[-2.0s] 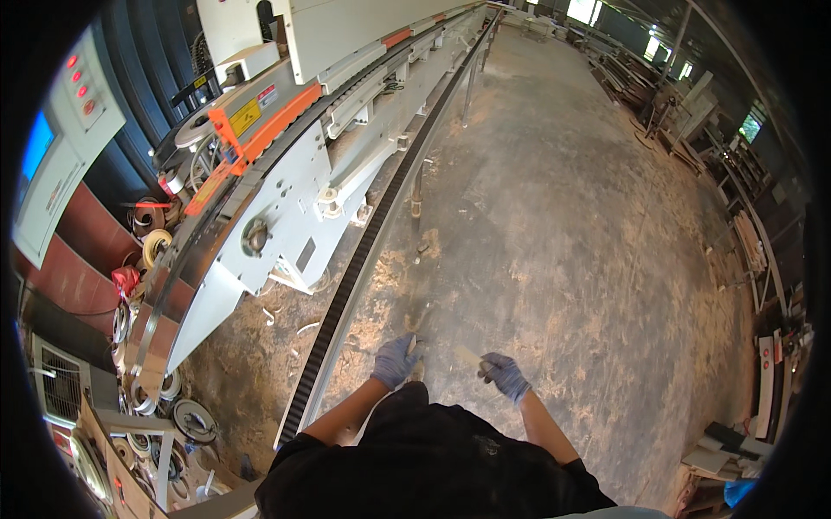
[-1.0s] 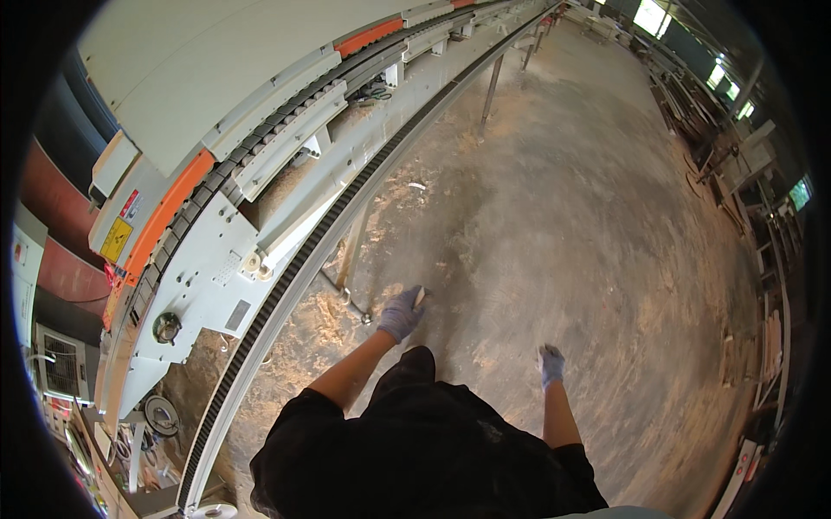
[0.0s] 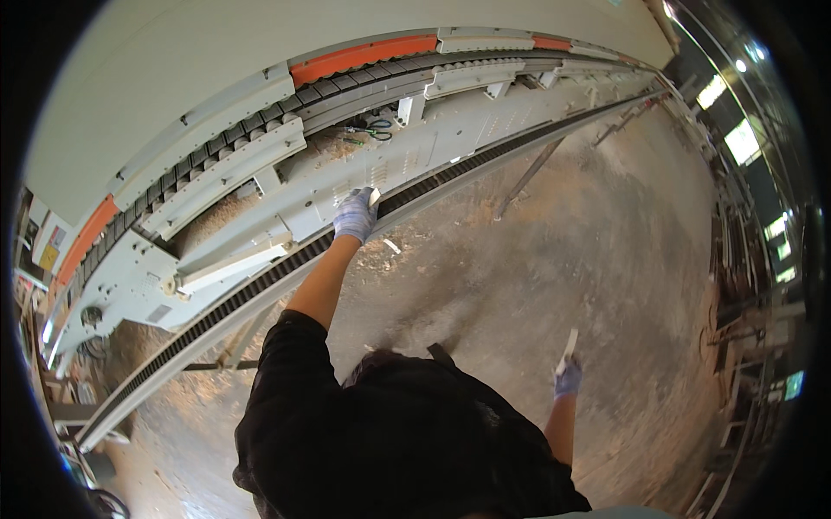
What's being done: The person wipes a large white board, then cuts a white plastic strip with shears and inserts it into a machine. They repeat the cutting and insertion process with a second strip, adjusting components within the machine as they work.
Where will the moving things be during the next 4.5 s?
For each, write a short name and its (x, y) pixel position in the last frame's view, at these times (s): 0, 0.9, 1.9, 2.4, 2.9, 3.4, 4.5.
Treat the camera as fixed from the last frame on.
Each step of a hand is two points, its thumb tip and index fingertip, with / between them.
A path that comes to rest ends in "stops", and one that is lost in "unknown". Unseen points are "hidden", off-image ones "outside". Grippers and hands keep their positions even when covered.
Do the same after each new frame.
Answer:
white plastic strip: (567, 349) (440, 88) (364, 54) (365, 56) stops
white plastic strip: (374, 197) (445, 134) (425, 123) (429, 124) (432, 126) (433, 126) (439, 126)
left hand: (375, 203)/(371, 191) (451, 136)/(445, 137) (423, 131)/(418, 134) (428, 131)/(423, 133) (431, 132)/(424, 133) (432, 131)/(426, 132) (436, 134)/(431, 135)
right hand: (568, 356)/(569, 351) (451, 92)/(448, 89) (371, 55)/(371, 46) (370, 60)/(370, 58) (366, 60)/(366, 54) stops

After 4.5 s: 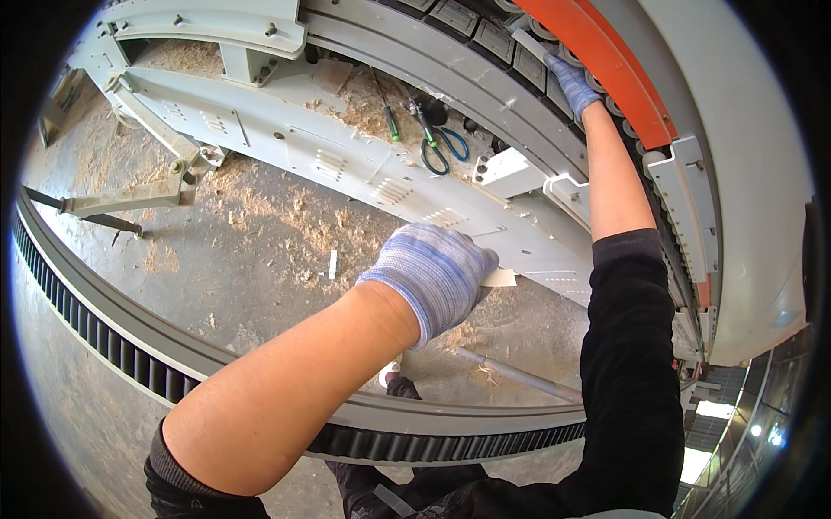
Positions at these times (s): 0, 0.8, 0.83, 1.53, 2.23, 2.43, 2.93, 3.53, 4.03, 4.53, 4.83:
white plastic strip: (499, 278) (499, 287) (500, 288) (507, 304) (505, 317) (505, 320) (505, 325) (510, 324) (508, 323) (516, 326) (513, 328)
left hand: (474, 286)/(467, 273) (474, 294)/(472, 280) (474, 294)/(472, 280) (472, 313)/(470, 295) (468, 322)/(476, 300) (473, 327)/(477, 304) (475, 331)/(477, 307) (476, 332)/(485, 306) (473, 330)/(477, 310) (483, 329)/(484, 312) (480, 332)/(482, 315)
right hand: (541, 55)/(554, 43) (542, 50)/(552, 41) (541, 50)/(552, 41) (544, 47)/(556, 31) (546, 47)/(556, 32) (543, 47)/(554, 33) (536, 41)/(547, 24) (537, 45)/(550, 27) (544, 50)/(559, 39) (543, 47)/(556, 32) (538, 47)/(548, 34)

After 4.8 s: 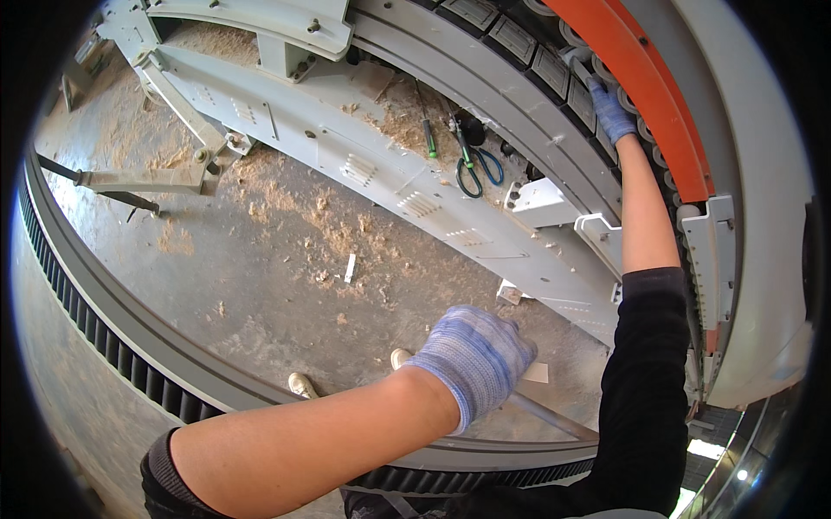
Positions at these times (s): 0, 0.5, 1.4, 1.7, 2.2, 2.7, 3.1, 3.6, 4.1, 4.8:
white plastic strip: (583, 73) (576, 66) (573, 64) (579, 65) (589, 68) (592, 84) (575, 85) (567, 130) (545, 192) (518, 204)
white plastic strip: (534, 372) (532, 371) (527, 363) (529, 361) (530, 358) (536, 351) (558, 314) (588, 250) (553, 235) (567, 178)
left hand: (502, 374)/(504, 356) (499, 374)/(504, 353) (488, 369)/(498, 347) (493, 365)/(499, 344) (497, 363)/(500, 343) (500, 355)/(501, 336) (512, 353)/(508, 338) (552, 265)/(531, 243) (528, 254)/(503, 232) (500, 260)/(480, 245)
right hand: (586, 77)/(596, 64) (579, 68)/(596, 50) (588, 64)/(599, 48) (591, 69)/(601, 55) (591, 75)/(598, 66) (590, 87)/(589, 79) (569, 103)/(567, 97) (574, 129)/(566, 118) (566, 241)/(553, 235) (485, 292)/(480, 291)

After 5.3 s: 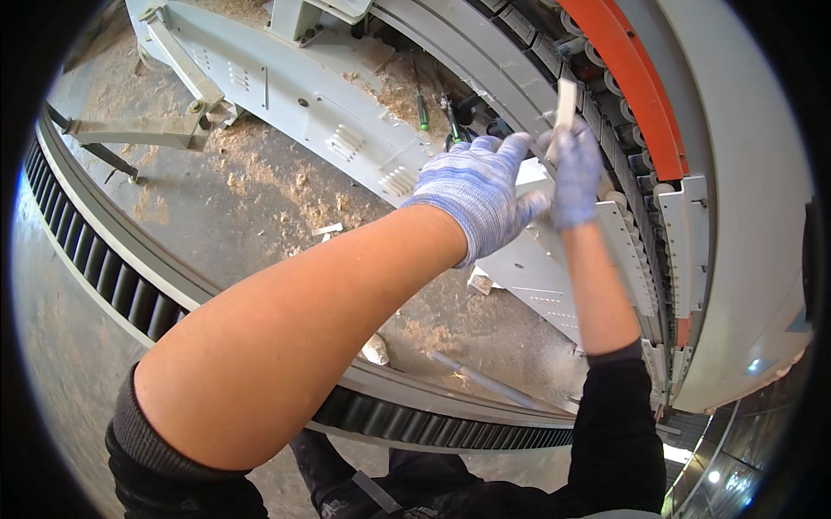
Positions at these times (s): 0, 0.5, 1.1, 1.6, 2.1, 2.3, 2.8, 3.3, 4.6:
white plastic strip: (565, 106) (583, 64) (587, 67) (595, 65) (595, 60) stops
left hand: (535, 191)/(510, 140) (545, 221)/(528, 161) (551, 231)/(537, 175) (554, 238)/(536, 192) (552, 234)/(534, 189) (551, 232)/(534, 187) (552, 233)/(535, 191) (558, 241)/(538, 198) (550, 237)/(532, 193)
right hand: (565, 132)/(553, 132) (585, 72)/(586, 79) (586, 68)/(590, 73) (598, 60)/(601, 65) (593, 58)/(596, 64) (591, 59)/(594, 66) (587, 69)/(589, 73) (585, 66)/(587, 71) (586, 62)/(583, 68)

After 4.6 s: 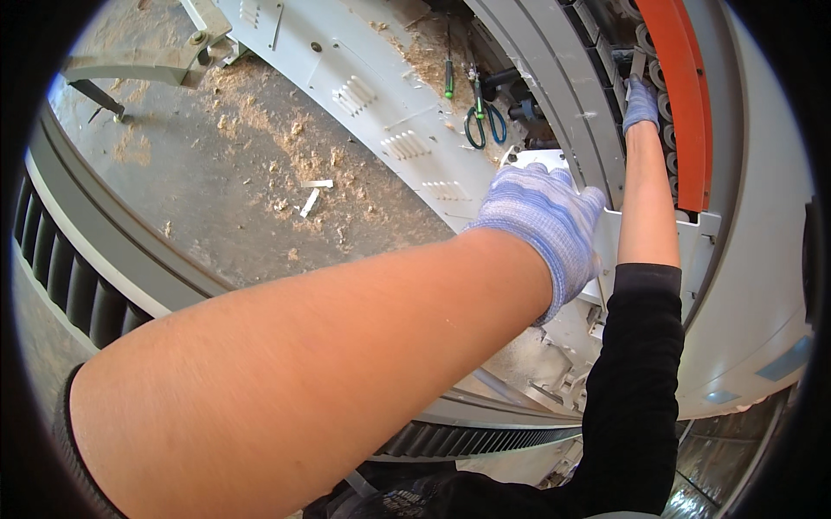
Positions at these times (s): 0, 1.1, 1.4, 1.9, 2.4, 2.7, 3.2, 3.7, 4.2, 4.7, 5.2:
white plastic strip: (636, 67) (632, 63) (631, 62) (618, 61) (619, 64) (628, 68) (616, 65) (608, 64) (603, 63) (602, 62) (611, 71)
left hand: (591, 252)/(576, 199) (594, 261)/(578, 202) (589, 262)/(575, 203) (589, 257)/(576, 197) (588, 256)/(576, 194) (582, 260)/(573, 197) (582, 258)/(576, 192) (578, 258)/(575, 194) (571, 258)/(575, 193) (571, 255)/(574, 190) unknown
right hand: (629, 71)/(623, 75) (630, 69)/(643, 71) (628, 62)/(640, 71) (616, 61)/(625, 65) (620, 69)/(628, 67) (624, 69)/(630, 71) (614, 80)/(615, 72) (606, 70)/(609, 64) (606, 67)/(615, 65) (605, 68)/(612, 68) (613, 80)/(621, 78)

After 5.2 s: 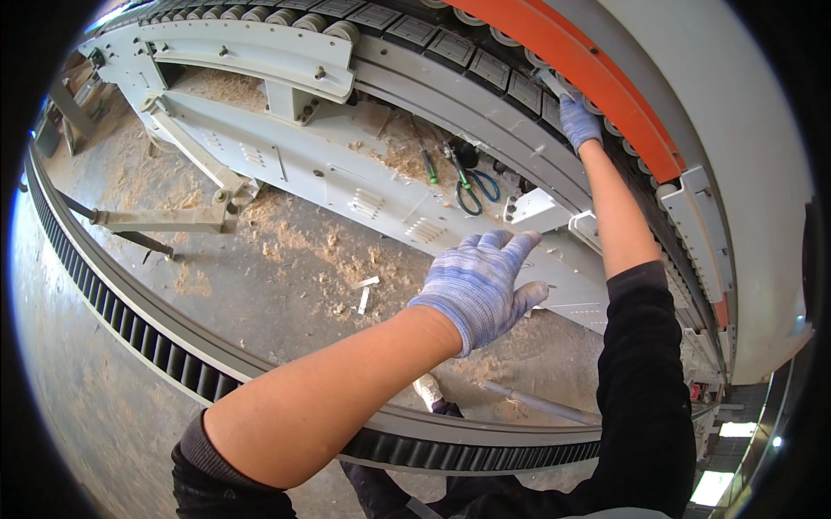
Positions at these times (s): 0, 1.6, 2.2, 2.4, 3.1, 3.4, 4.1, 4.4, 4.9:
white plastic strip: (554, 86) (584, 75) (576, 82) (575, 83) (569, 90) (575, 89) (549, 129) (491, 174) (458, 222)
right hand: (559, 94)/(567, 86) (582, 84)/(586, 77) (576, 85)/(568, 71) (576, 88)/(566, 72) (577, 95)/(563, 80) (579, 96)/(573, 82) (553, 144)/(553, 139) (499, 186)/(498, 185) (477, 219)/(471, 213)

